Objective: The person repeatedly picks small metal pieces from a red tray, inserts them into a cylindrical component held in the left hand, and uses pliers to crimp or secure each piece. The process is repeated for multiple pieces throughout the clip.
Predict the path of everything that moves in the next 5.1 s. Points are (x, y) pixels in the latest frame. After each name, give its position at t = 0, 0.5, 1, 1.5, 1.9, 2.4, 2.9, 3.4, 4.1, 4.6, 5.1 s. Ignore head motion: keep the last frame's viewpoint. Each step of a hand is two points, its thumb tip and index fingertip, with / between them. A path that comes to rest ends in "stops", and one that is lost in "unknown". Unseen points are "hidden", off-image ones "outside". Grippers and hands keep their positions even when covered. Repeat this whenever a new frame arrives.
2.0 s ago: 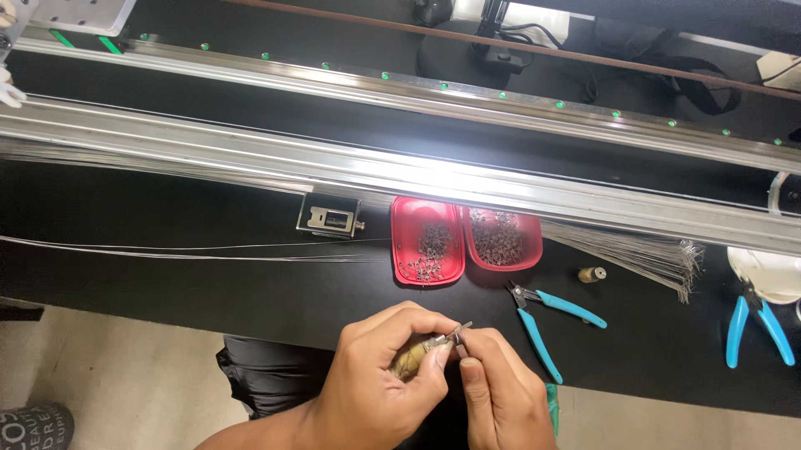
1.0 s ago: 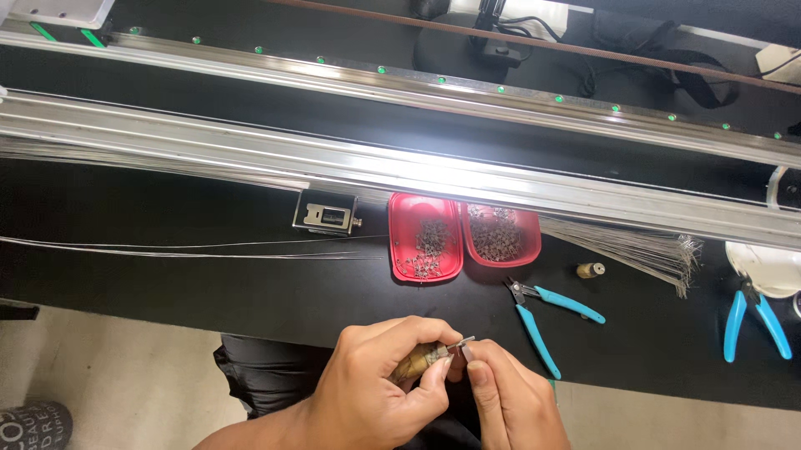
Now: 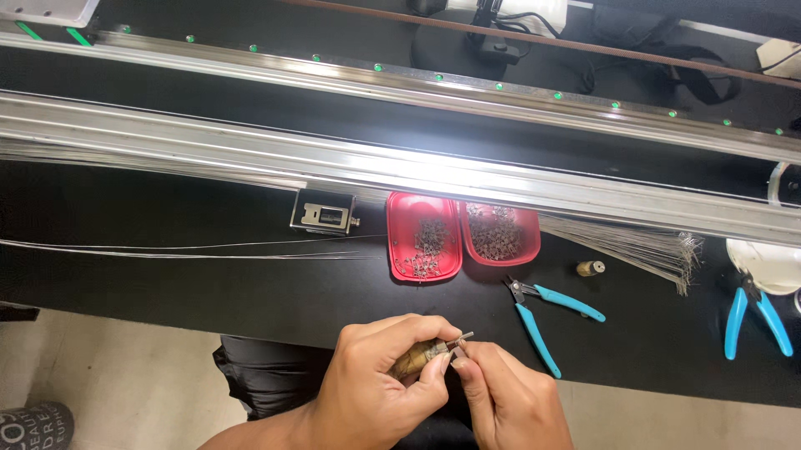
wooden-handled coiling tool with metal rod: (421, 357) (400, 332) (408, 342) (418, 363) (443, 367) (480, 419) (472, 409) (459, 264) (418, 231) (396, 238) (382, 237)
black-handled flat-nose pliers: (461, 360) (574, 329) (564, 322) (569, 322) (584, 325) (511, 319) (508, 313) (597, 363) (555, 363) (540, 360) (524, 361)
left hand: (437, 356)/(452, 338) (427, 324)/(430, 304) (410, 316)/(424, 305) (419, 337)/(443, 327) (453, 354)/(453, 348) (501, 417)/(517, 395) (496, 407)/(514, 387) (466, 270)/(495, 216) (421, 235)/(406, 241) (410, 237)/(411, 231) (413, 238)/(414, 226)
right hand: (465, 366)/(455, 359) (521, 336)/(555, 297) (521, 335)/(556, 283) (526, 336)/(560, 283) (535, 324)/(574, 280) (508, 291)/(490, 307) (505, 285)/(485, 304) (613, 339)/(587, 341) (563, 341)/(544, 346) (547, 340)/(526, 347) (525, 340)/(508, 344)

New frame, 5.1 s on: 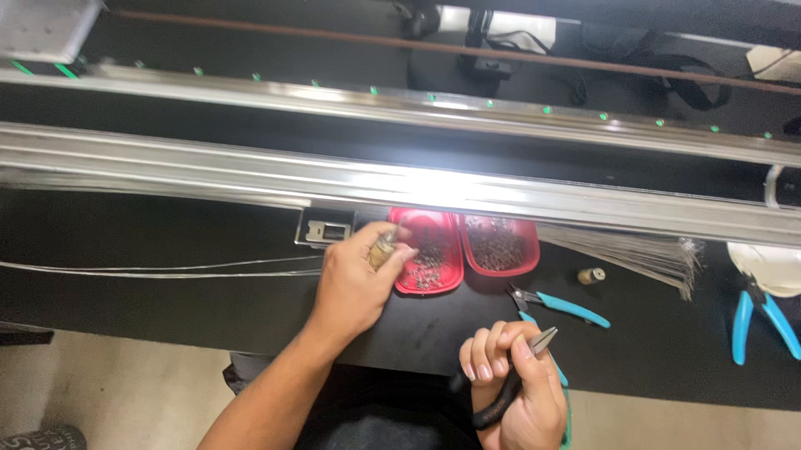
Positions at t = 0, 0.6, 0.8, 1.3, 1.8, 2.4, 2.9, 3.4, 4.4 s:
wooden-handled coiling tool with metal rod: (382, 250) (389, 317) (389, 331) (408, 375) (408, 373) (412, 361) (400, 364) (436, 332) (413, 354)
black-handled flat-nose pliers: (518, 364) (490, 348) (500, 355) (541, 372) (520, 351) (478, 363) (456, 363) (460, 355) (454, 358)
left hand: (411, 250)/(411, 238) (436, 313)/(420, 306) (436, 331)/(421, 319) (441, 375)/(466, 344) (438, 375)/(461, 356) (428, 353)/(437, 337) (426, 363)/(437, 339) (424, 344)/(440, 323) (426, 357)/(439, 335)
right hand: (518, 343)/(502, 348) (441, 332)/(453, 314) (450, 336)/(454, 328) (476, 362)/(495, 357) (462, 362)/(483, 351) (482, 373)/(462, 343) (460, 367)/(441, 349) (467, 361)/(441, 340) (460, 364)/(446, 357)

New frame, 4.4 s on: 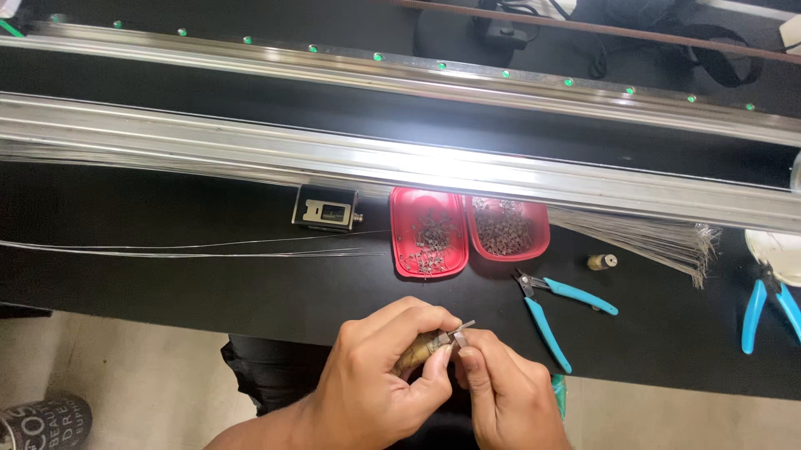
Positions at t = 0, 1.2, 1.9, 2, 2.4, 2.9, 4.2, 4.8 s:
wooden-handled coiling tool with metal rod: (423, 349) (399, 238) (430, 342) (426, 345) (429, 358) (420, 345) (435, 344) (425, 349)
black-handled flat-nose pliers: (463, 349) (463, 370) (519, 338) (528, 339) (533, 341) (482, 340) (466, 343) (462, 345)
left hand: (436, 352)/(451, 329) (399, 243)/(388, 245) (458, 329)/(463, 327) (471, 347)/(472, 323) (467, 357)/(486, 335) (442, 343)/(460, 316) (447, 342)/(459, 316) (447, 346)/(458, 327)
right hand: (470, 356)/(454, 347) (453, 372)/(443, 379) (481, 325)/(480, 322) (493, 327)/(487, 321) (501, 339)/(492, 329) (465, 377)/(470, 303) (471, 344)/(448, 339) (468, 347)/(462, 364)

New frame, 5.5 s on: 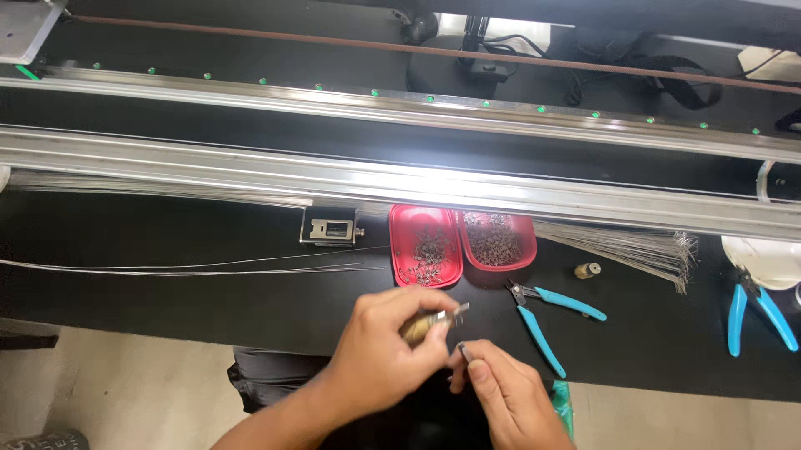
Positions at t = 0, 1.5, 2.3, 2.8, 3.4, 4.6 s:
wooden-handled coiling tool with metal rod: (428, 325) (414, 351) (405, 349) (441, 320) (405, 343) (441, 331)
black-handled flat-nose pliers: (469, 359) (534, 339) (480, 356) (462, 346) (448, 349) (459, 351)
left hand: (440, 327)/(454, 311) (453, 360)/(457, 325) (428, 344)/(441, 329) (438, 343)/(446, 319) (425, 335)/(437, 328) (425, 340)/(441, 321)
right hand: (473, 362)/(452, 369) (502, 331)/(500, 331) (464, 365)/(458, 331) (465, 347)/(439, 334) (452, 352)/(434, 330) (463, 357)/(447, 349)

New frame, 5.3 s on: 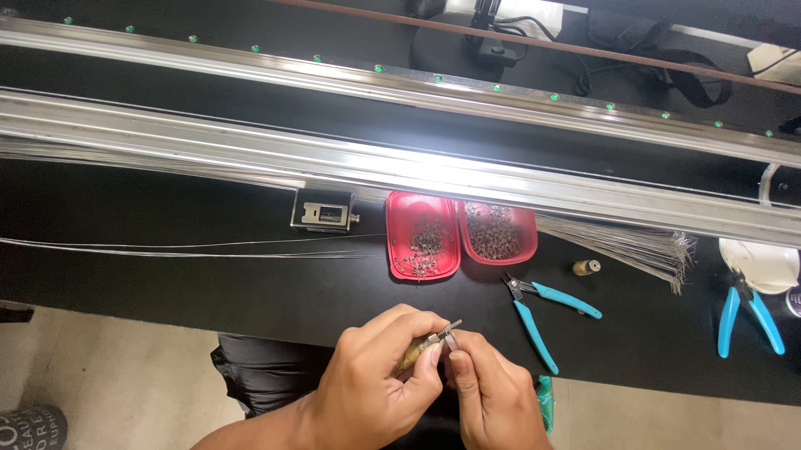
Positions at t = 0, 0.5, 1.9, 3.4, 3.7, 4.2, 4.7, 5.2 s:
wooden-handled coiling tool with metal rod: (418, 350) (421, 355) (409, 228) (417, 350) (415, 351) (412, 343) (407, 338) (452, 321)
black-handled flat-nose pliers: (453, 350) (454, 352) (497, 365) (517, 340) (516, 340) (463, 341) (460, 337) (465, 341)
left hand: (431, 347)/(442, 327) (440, 352)/(449, 334) (400, 238)/(396, 230) (448, 351)/(468, 329) (443, 351)/(459, 332) (432, 341)/(447, 329) (431, 332)/(446, 321) (437, 347)/(456, 315)
right hand: (458, 360)/(441, 340) (459, 357)/(446, 364) (479, 366)/(473, 358) (482, 330)/(476, 325) (464, 331)/(474, 317) (471, 349)/(450, 323) (468, 344)/(449, 320) (470, 350)/(448, 333)

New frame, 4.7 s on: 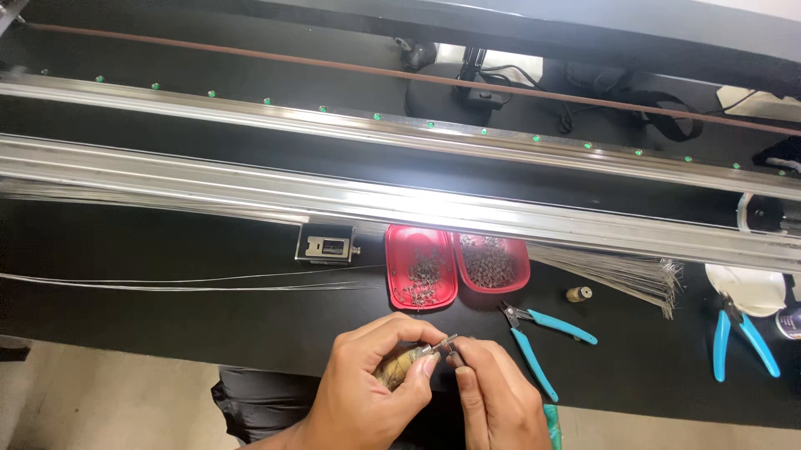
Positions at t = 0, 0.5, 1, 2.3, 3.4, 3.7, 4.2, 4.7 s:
wooden-handled coiling tool with metal rod: (405, 364) (448, 345) (411, 372) (450, 275) (402, 358) (417, 391) (412, 383) (408, 377)
black-handled flat-nose pliers: (457, 363) (463, 367) (452, 369) (479, 376) (506, 392) (516, 382) (485, 382) (455, 377)
left hand: (429, 358)/(442, 346) (434, 371)/(451, 340) (431, 365)/(444, 351) (454, 283)/(477, 245) (442, 356)/(437, 372) (453, 398)/(466, 352) (437, 381)/(458, 366) (424, 370)/(436, 349)
right hand: (465, 368)/(446, 346) (467, 375)/(446, 360) (456, 374)/(435, 352) (489, 379)/(464, 383) (467, 378)/(462, 366) (491, 377)/(488, 369) (458, 369)/(460, 352) (458, 383)/(440, 360)

